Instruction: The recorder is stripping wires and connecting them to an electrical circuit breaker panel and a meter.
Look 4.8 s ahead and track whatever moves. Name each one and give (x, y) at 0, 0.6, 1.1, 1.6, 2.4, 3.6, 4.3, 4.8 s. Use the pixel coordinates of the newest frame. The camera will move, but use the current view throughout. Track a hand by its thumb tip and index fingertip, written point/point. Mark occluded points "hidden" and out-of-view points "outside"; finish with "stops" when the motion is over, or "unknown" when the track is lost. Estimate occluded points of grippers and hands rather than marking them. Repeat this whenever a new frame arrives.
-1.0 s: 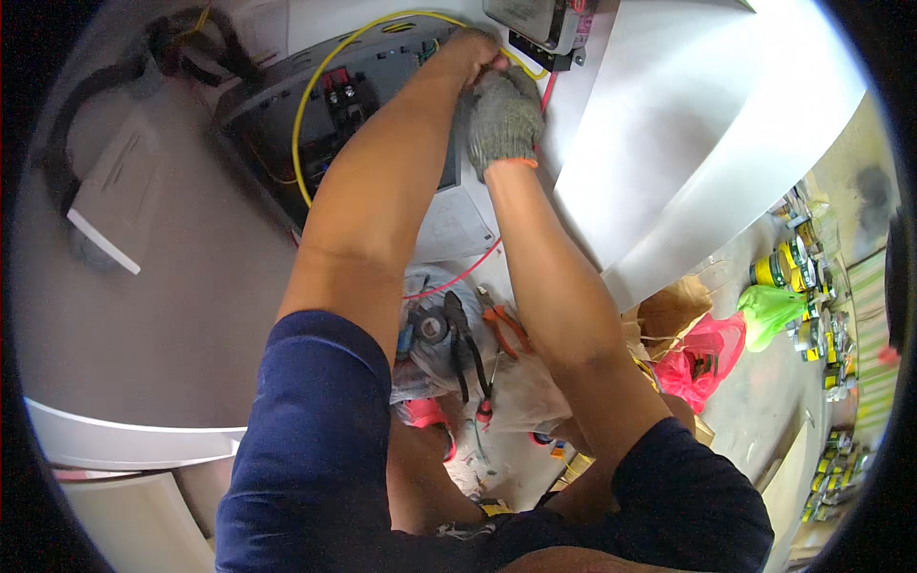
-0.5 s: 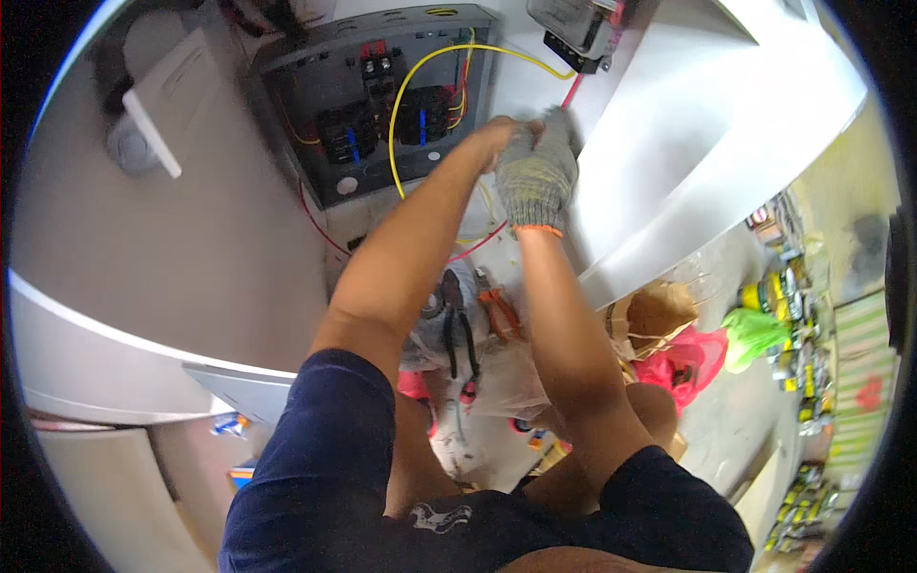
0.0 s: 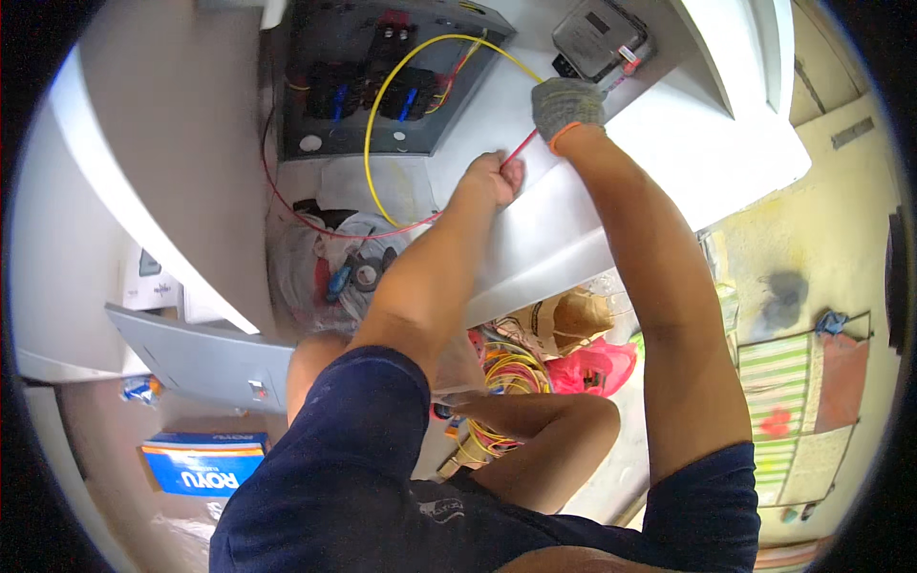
red wire: (415, 225) (401, 141) (401, 103) (420, 89) (433, 90) (396, 121) (392, 111) (366, 106)
yellow wire: (394, 72) (352, 83) (355, 53) (369, 53) (366, 58) (332, 101) (391, 128) (357, 110)
left hand: (495, 146)/(503, 154) (477, 80)/(474, 80) (513, 56)/(506, 43) (533, 48)/(525, 34) (528, 59)/(513, 57) (469, 90)/(440, 74) (447, 13)/(436, 51) outside/(433, 19)
right hand: (538, 104)/(542, 102) (541, 102)/(543, 102) (537, 125)/(543, 115) (536, 120)/(542, 111) (534, 144)/(542, 127) (462, 54)/(473, 50) (476, 31)/(496, 18) (329, 166)/(317, 153)

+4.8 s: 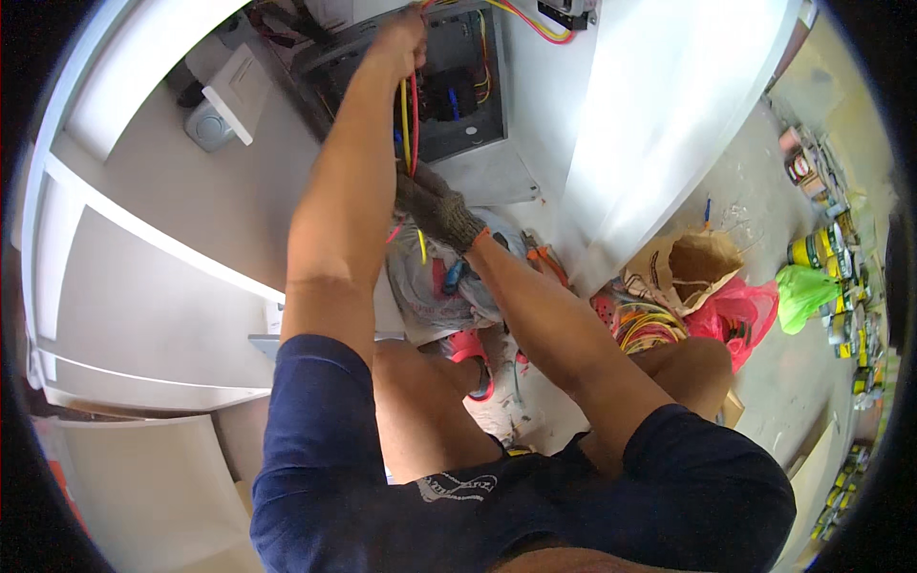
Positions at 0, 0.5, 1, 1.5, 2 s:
red wire: (415, 115) (422, 141) (464, 171) (508, 151) (577, 253)
yellow wire: (405, 122) (388, 151) (433, 196) (429, 202) (468, 226)
left hand: (414, 4)/(426, 20) outside/(396, 4) (431, 1)/(417, 4) (439, 28)/outside (464, 321)/(468, 289)
right hand: (392, 178)/(383, 169) (434, 305)/(418, 277) (533, 398)/(540, 348) (490, 280)/(507, 260) (578, 492)/(567, 460)

